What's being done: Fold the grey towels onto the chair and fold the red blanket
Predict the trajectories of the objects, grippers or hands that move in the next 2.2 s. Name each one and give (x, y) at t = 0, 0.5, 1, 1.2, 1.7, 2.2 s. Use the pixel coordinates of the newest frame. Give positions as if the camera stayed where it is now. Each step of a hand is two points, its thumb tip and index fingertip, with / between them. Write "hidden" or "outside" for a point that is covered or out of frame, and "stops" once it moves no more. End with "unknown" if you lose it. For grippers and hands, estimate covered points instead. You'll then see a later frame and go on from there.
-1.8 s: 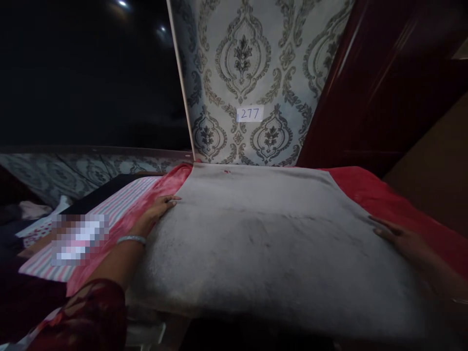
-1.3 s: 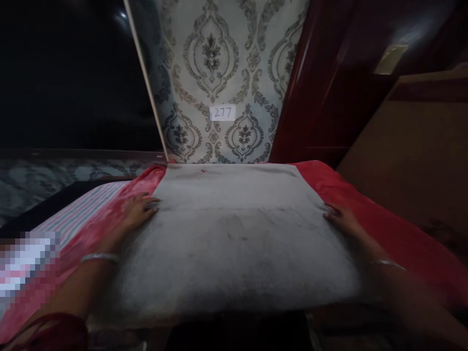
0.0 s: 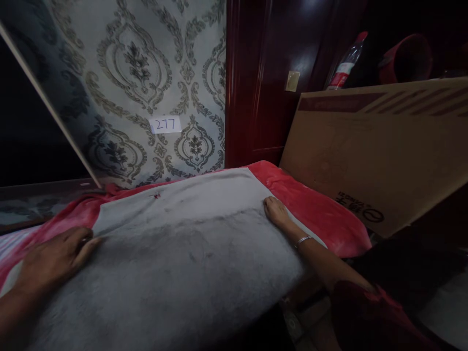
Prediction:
grey towel: (175, 258) (171, 260) (187, 272) (194, 278) (192, 341) (189, 318)
right hand: (266, 205)/(263, 206) (271, 197)/(269, 196) (273, 202)/(272, 202) (274, 225)/(276, 220) (340, 222)/(338, 211) (321, 187)/(326, 178)

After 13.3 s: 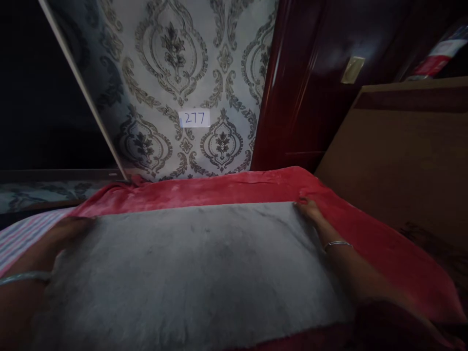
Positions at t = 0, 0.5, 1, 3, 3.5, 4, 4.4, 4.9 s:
grey towel: hidden (202, 266) (212, 262) stops

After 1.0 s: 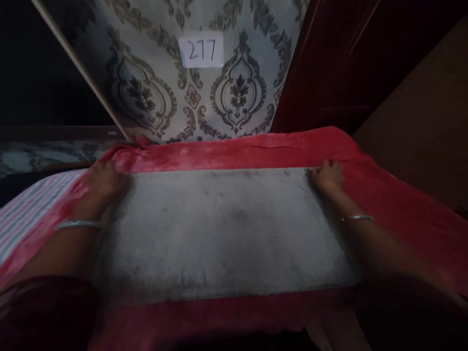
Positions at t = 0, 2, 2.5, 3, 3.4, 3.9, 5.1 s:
left hand: (133, 173)/(120, 169) (159, 210)/(159, 193) (129, 188)/(126, 178) (134, 187)/(128, 178) (202, 216)/(203, 196) (167, 221)/(166, 201) (207, 283)/(211, 252)
right hand: (304, 169)/(312, 162) (249, 212)/(245, 196) unknown

